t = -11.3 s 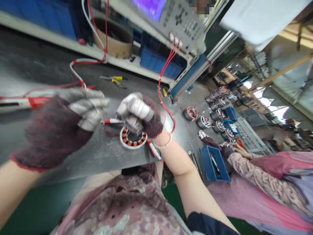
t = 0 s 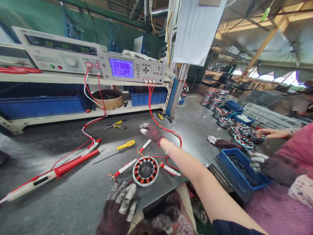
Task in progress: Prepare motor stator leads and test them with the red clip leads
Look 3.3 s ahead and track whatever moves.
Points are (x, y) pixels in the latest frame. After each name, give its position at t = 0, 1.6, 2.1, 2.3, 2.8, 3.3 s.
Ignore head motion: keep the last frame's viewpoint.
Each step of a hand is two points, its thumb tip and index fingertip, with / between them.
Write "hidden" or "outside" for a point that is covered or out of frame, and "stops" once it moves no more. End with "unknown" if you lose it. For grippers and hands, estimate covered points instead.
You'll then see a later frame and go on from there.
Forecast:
red clip test leads: (145, 146) (157, 168) (146, 145) (151, 155) (166, 187) (162, 191)
left hand: (133, 201)/(137, 188) (138, 166)/(140, 157) (139, 164)/(136, 163) (139, 167)/(136, 164) (154, 167)/(156, 162) (149, 170)/(149, 163)
right hand: (145, 130)/(145, 127) (164, 164)/(162, 159) (144, 152)/(142, 147) unknown

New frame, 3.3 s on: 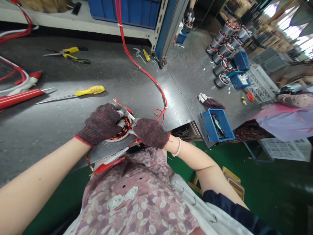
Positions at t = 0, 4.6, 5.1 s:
copper-wound motor stator: (121, 127) (110, 117) (110, 117)
red clip test leads: (137, 140) hidden (170, 111)
left hand: (122, 122)/(123, 115) (129, 199)/(136, 188) (94, 150)/(99, 126)

